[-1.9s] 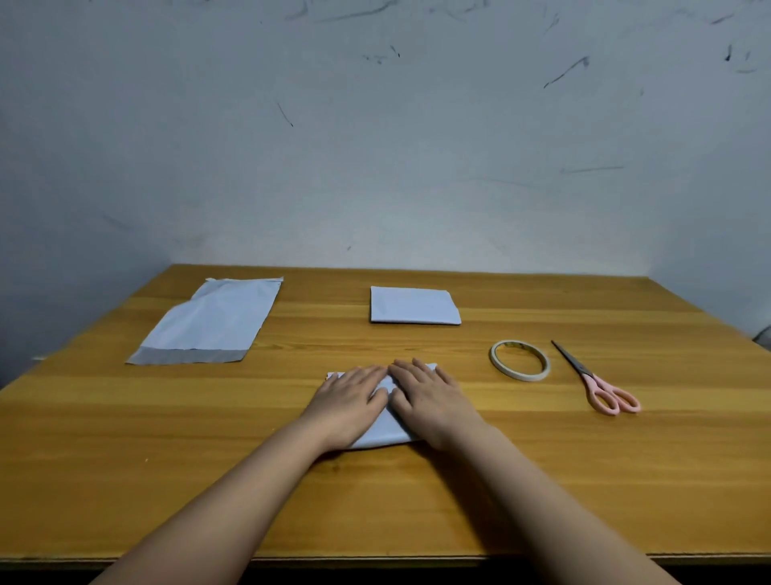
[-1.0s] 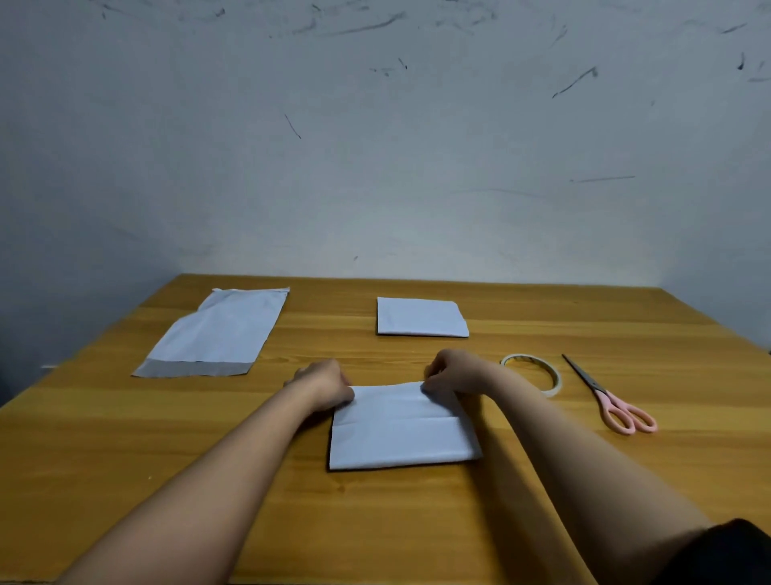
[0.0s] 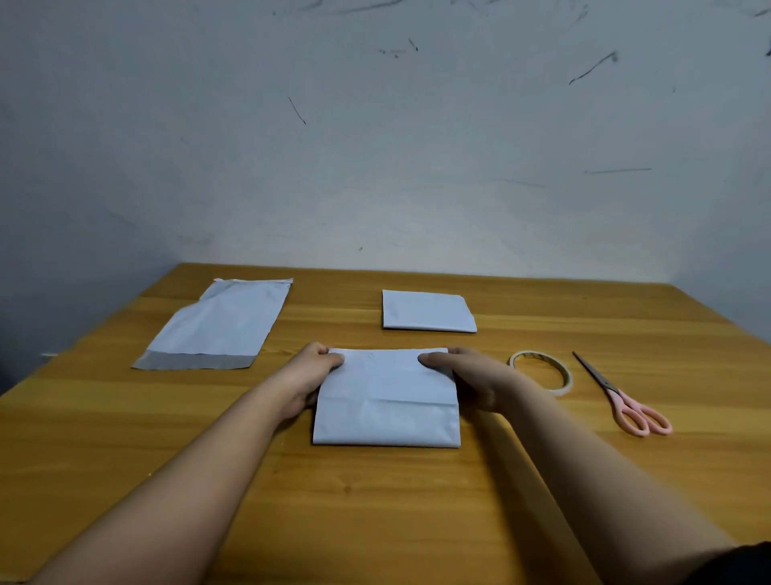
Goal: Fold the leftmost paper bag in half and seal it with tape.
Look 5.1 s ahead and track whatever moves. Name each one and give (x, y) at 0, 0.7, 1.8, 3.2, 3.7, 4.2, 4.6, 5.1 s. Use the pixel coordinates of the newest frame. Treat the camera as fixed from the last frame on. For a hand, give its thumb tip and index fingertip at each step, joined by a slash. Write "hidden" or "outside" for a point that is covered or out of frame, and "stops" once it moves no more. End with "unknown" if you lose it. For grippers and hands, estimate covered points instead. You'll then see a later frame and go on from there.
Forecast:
white paper bag: (387, 396) (334, 324) (339, 305) stops
white paper bag with gray flap: (222, 324) (222, 324) (222, 324) (221, 321) (201, 323) (221, 367) (292, 403) (419, 444)
left hand: (344, 354)/(344, 357) (311, 318)/(311, 313) (335, 306)/(332, 293) (184, 312)/(180, 320) (180, 329)/(185, 338) (207, 349)/(216, 342) (282, 342)/(291, 341) (388, 375)/(397, 367)
right hand: (416, 362)/(416, 368) (364, 301)/(367, 310) (340, 313)/(343, 299) (245, 303)/(251, 307) (244, 321)/(249, 327) (259, 344)/(239, 319) (350, 322)/(346, 345) (451, 374)/(443, 361)

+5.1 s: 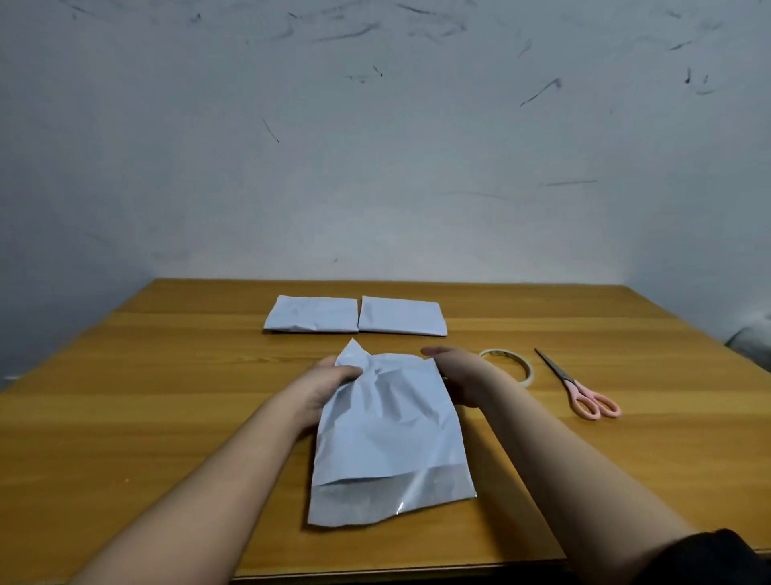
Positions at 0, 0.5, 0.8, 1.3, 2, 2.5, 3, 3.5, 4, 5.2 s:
white paper bag with gray flap: (388, 432) (386, 432) (392, 434) (385, 438) (385, 438) (385, 438) (391, 451) (380, 420) (379, 362) (377, 395)
left hand: (361, 375)/(370, 368) (368, 374)/(356, 356) (363, 386)/(336, 343) (359, 383)/(351, 357) (338, 382)/(345, 364) (383, 474)/(396, 446) (383, 554)/(392, 466) (343, 502)/(358, 444) (338, 374)/(343, 368) (331, 376)/(308, 340)
right hand: (421, 372)/(414, 360) (397, 369)/(405, 338) (410, 369)/(414, 333) (378, 387)/(389, 353) (393, 380)/(420, 353) (396, 477)/(390, 450) (425, 524)/(411, 482) (421, 449)/(428, 452) (419, 363)/(414, 359) (418, 371)/(436, 349)

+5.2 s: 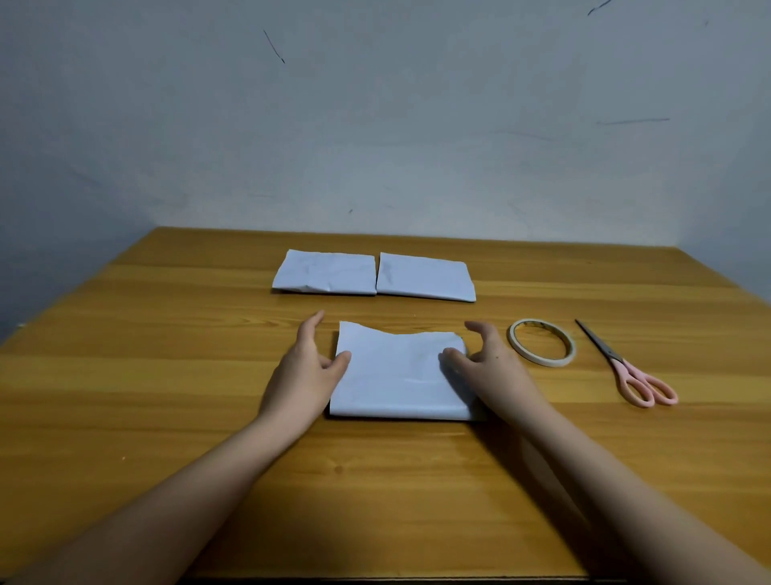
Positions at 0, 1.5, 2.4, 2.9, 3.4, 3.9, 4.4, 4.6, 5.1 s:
left hand: (347, 348)/(320, 305) (373, 352)/(374, 328) (365, 335)/(351, 338) (366, 333)/(368, 329) (369, 327)/(367, 324) (360, 323)/(353, 323) (348, 354)/(359, 348) (340, 355)/(354, 350) (355, 333)/(360, 347)
right hand: (446, 345)/(466, 319) (411, 349)/(415, 338) (400, 341)/(401, 338) (393, 345)/(387, 337) (389, 345)/(380, 334) (411, 343)/(411, 330) (440, 346)/(439, 342) (446, 345)/(448, 350) (455, 334)/(456, 356)

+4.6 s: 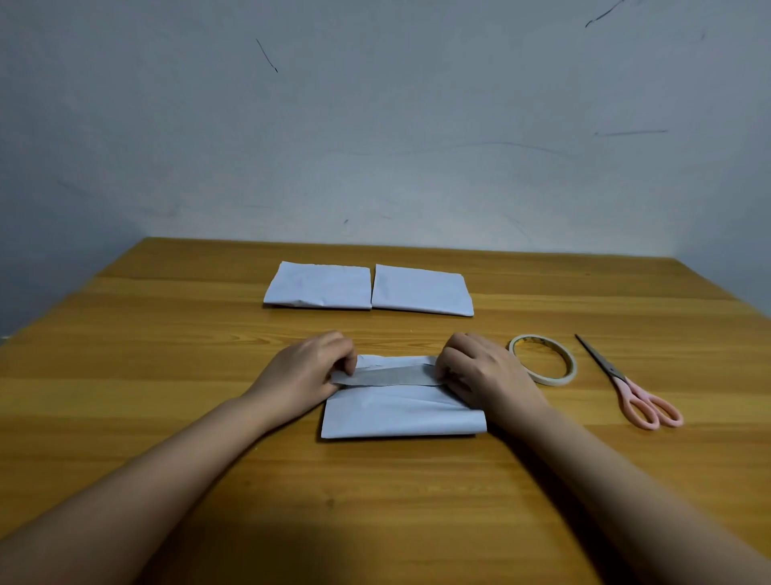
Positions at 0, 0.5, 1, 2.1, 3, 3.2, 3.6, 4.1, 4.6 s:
white paper bag with gray flap: (400, 398) (402, 400) (402, 399) (403, 400) (399, 400) (400, 402) (437, 411) stops
roll of white tape: (541, 358) (541, 358) (541, 358) (541, 358) (541, 358) (541, 358) (541, 358) (544, 358) (563, 361)
left hand: (334, 375)/(349, 370) (349, 352)/(355, 367) (361, 378)/(353, 373) (337, 349)/(344, 363) (343, 356)/(347, 345) (348, 343)/(358, 342) (364, 325)/(374, 331) (462, 325)/(472, 332) (532, 361)/(538, 341)
right hand: (445, 365)/(446, 370) (454, 355)/(455, 377) (435, 386)/(446, 377) (459, 368)/(460, 359) (446, 364)/(451, 363) (442, 355)/(448, 359) (486, 319)/(483, 326) (523, 370)/(531, 348) (552, 369)/(553, 362)

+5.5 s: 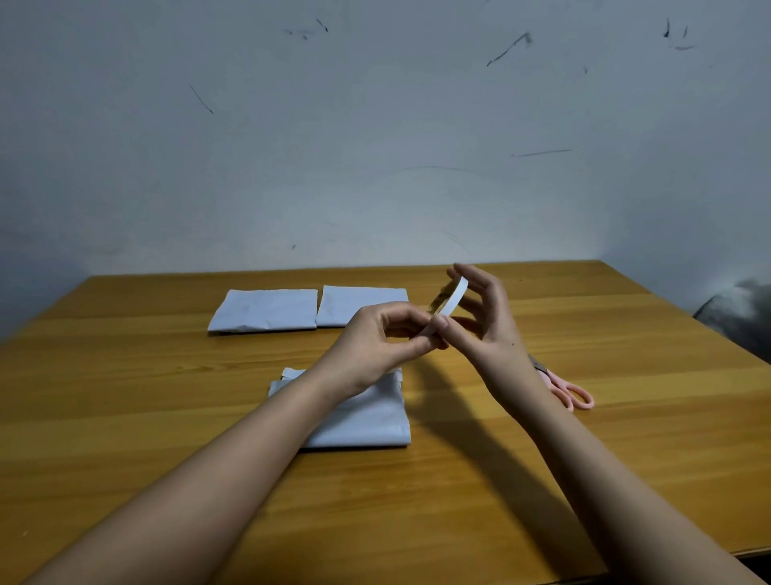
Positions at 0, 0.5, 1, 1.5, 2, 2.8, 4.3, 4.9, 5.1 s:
roll of white tape: (445, 309) (406, 316) (407, 315) (403, 319) (398, 328) (398, 326) (395, 338) (408, 322) (396, 325)
left hand: (439, 340)/(444, 334) (413, 319)/(431, 310) (414, 334)/(436, 316) (408, 344)/(432, 302) (403, 311)/(424, 318) (407, 309)/(431, 321) (398, 284)/(422, 324) (376, 296)/(390, 306) (377, 301)/(383, 305)
right hand: (434, 319)/(453, 266) (400, 345)/(425, 268) (398, 344)/(431, 270) (399, 351)/(428, 278) (413, 350)/(416, 282) (400, 344)/(425, 268) (423, 314)/(417, 290) (414, 308)/(414, 303) (406, 310)/(405, 305)

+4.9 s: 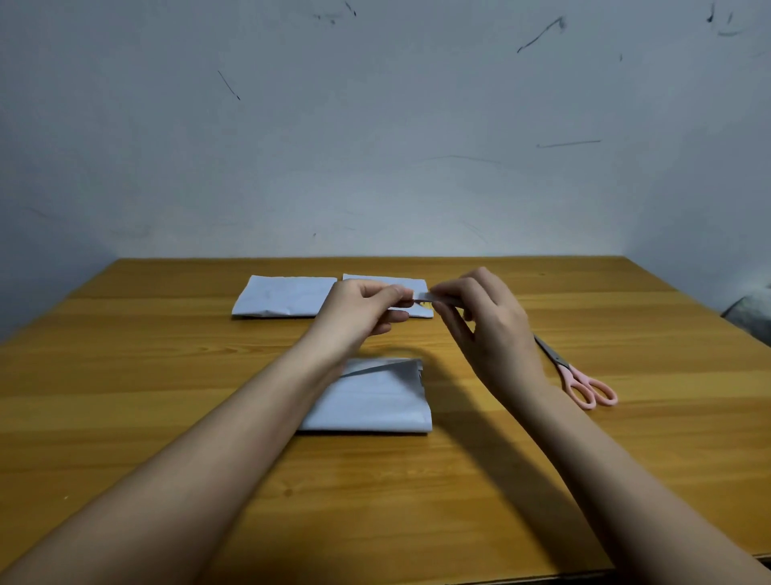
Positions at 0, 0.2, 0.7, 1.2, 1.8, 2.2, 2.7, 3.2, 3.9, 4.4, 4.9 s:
roll of white tape: (455, 303) (449, 305) (409, 309) (418, 315) (413, 341) (413, 363) (391, 373) (408, 349) (420, 362) (418, 370) (412, 373)
left hand: (403, 283)/(416, 294) (404, 288)/(409, 292) (358, 303)/(353, 311) (334, 324)/(339, 339) (362, 407)/(371, 366) (335, 367)/(347, 366) (316, 341)/(312, 347) (328, 334)/(317, 326) (315, 357)/(308, 348) (310, 369)/(308, 362) (304, 367)/(304, 362)
right hand: (441, 295)/(440, 291) (433, 298)/(432, 293) (398, 311)/(386, 306) (383, 303)/(376, 306) (365, 320)/(361, 323) (364, 341)/(363, 346) (346, 340)/(339, 343) (355, 330)/(354, 330) (366, 353)/(362, 355) (363, 361)/(361, 363) (355, 362)/(355, 363)

